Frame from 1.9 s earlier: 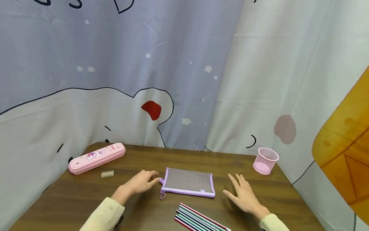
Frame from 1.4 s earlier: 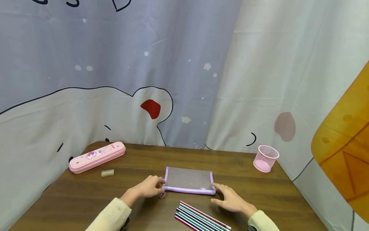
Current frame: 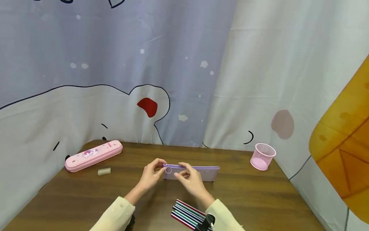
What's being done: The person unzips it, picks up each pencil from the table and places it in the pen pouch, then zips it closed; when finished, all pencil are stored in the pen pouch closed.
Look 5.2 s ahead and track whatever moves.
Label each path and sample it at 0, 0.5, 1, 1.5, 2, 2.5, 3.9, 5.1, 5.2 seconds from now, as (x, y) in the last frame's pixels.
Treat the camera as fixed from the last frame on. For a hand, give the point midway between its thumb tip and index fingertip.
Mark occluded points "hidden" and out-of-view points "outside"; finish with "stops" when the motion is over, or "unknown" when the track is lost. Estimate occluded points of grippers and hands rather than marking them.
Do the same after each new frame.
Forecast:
left hand: (165, 165) (168, 167) (169, 168) (170, 169) (166, 168) (166, 166) (165, 169) (185, 177) (185, 177)
right hand: (175, 168) (167, 169) (170, 168) (174, 168) (188, 169) (201, 170) (194, 173) (184, 177) (184, 178)

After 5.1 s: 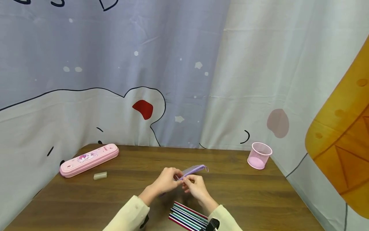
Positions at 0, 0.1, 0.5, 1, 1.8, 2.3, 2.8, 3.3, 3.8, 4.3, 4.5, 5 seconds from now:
purple mesh zipper pouch: (184, 175) (184, 176) (180, 179) (173, 180) (171, 179) (172, 179) (171, 179) (171, 178) (171, 177) (175, 179) stops
red striped pencil: (199, 214) (199, 214) (199, 214) (199, 214) (199, 214) (199, 213) (199, 212) (202, 193) (192, 183) (184, 180) (184, 180) hidden
left hand: (182, 178) (182, 178) (178, 179) (170, 167) (169, 167) (170, 167) (170, 167) (170, 164) (170, 164) (175, 166) (178, 168) (179, 168)
right hand: (181, 179) (181, 180) (179, 182) (182, 185) (188, 208) (197, 213) (197, 211) (198, 187) (191, 177) (183, 174) stops

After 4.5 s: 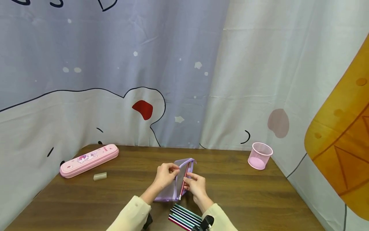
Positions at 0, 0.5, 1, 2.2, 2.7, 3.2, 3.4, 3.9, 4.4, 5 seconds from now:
teal striped pencil: (197, 216) (197, 216) (197, 216) (197, 216) (200, 216) (204, 198) (202, 189) (190, 182) (189, 179) (184, 179)
right hand: (183, 175) (185, 175) (189, 188) (199, 219) (199, 216) (200, 195) (199, 184) (188, 176) (187, 175) (185, 177)

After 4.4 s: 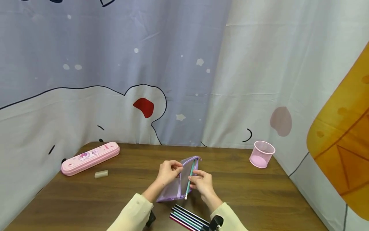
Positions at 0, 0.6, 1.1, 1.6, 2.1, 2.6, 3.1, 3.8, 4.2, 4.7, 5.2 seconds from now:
black striped pencil: (198, 217) (198, 217) (198, 217) (198, 217) (198, 218) (201, 213) (206, 196) (189, 179) (189, 178) (187, 176) hidden
right hand: (188, 173) (187, 176) (194, 192) (196, 218) (197, 219) (197, 212) (200, 188) (187, 172) (187, 171) (186, 172) (193, 185)

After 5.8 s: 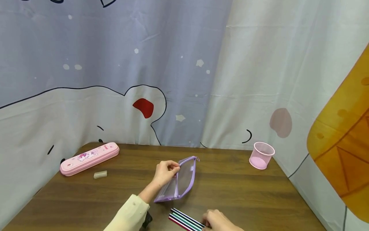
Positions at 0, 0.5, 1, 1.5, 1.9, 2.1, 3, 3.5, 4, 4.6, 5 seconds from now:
navy striped pencil: (196, 221) (197, 221) (202, 220) (210, 211) (211, 191) (209, 183) (192, 184) (190, 180) (189, 179) (185, 181) hidden
right hand: (201, 227) (202, 225) (200, 219) (206, 208) (206, 189) (206, 181) (189, 182) (187, 177) (190, 180) (184, 180) (192, 189)

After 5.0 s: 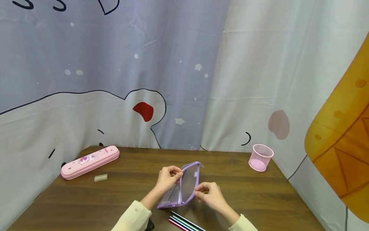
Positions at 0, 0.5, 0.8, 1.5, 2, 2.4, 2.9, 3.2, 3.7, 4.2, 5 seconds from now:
black striped pencil: (194, 225) (194, 225) (194, 225) (194, 228) (203, 225) (207, 191) (196, 190) (194, 188) (193, 185) (190, 184) hidden
right hand: (192, 191) (198, 227) (197, 229) (198, 229) (201, 224) (203, 187) (193, 186) (192, 183) (191, 181) (188, 182) (198, 215)

